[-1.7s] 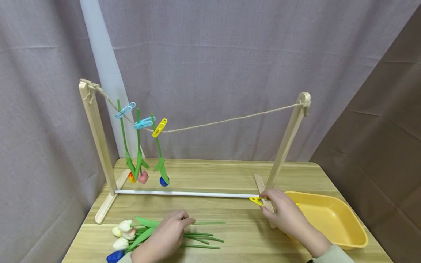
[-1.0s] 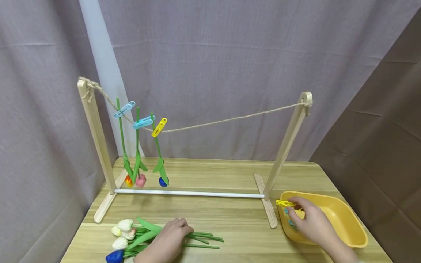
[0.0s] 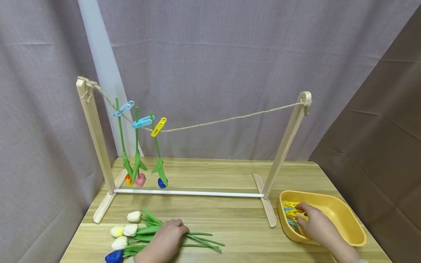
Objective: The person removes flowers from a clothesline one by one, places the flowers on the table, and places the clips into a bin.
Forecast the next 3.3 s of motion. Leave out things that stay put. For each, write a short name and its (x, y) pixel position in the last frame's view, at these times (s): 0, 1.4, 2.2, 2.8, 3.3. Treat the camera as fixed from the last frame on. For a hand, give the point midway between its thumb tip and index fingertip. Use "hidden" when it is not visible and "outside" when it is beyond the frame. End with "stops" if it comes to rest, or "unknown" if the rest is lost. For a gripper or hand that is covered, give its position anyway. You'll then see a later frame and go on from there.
left hand: (193, 234) (198, 216) (188, 203) (176, 172) (167, 151)
right hand: (301, 212) (288, 198) (264, 189) (244, 181) (226, 170)

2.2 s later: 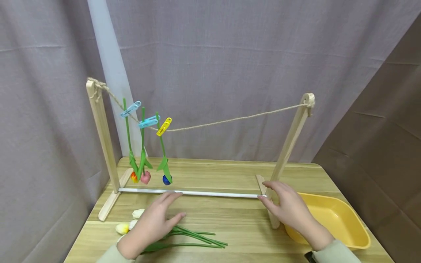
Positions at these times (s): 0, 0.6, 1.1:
left hand: (191, 202) (180, 171) (172, 150)
right hand: (267, 189) (248, 181) (229, 170)

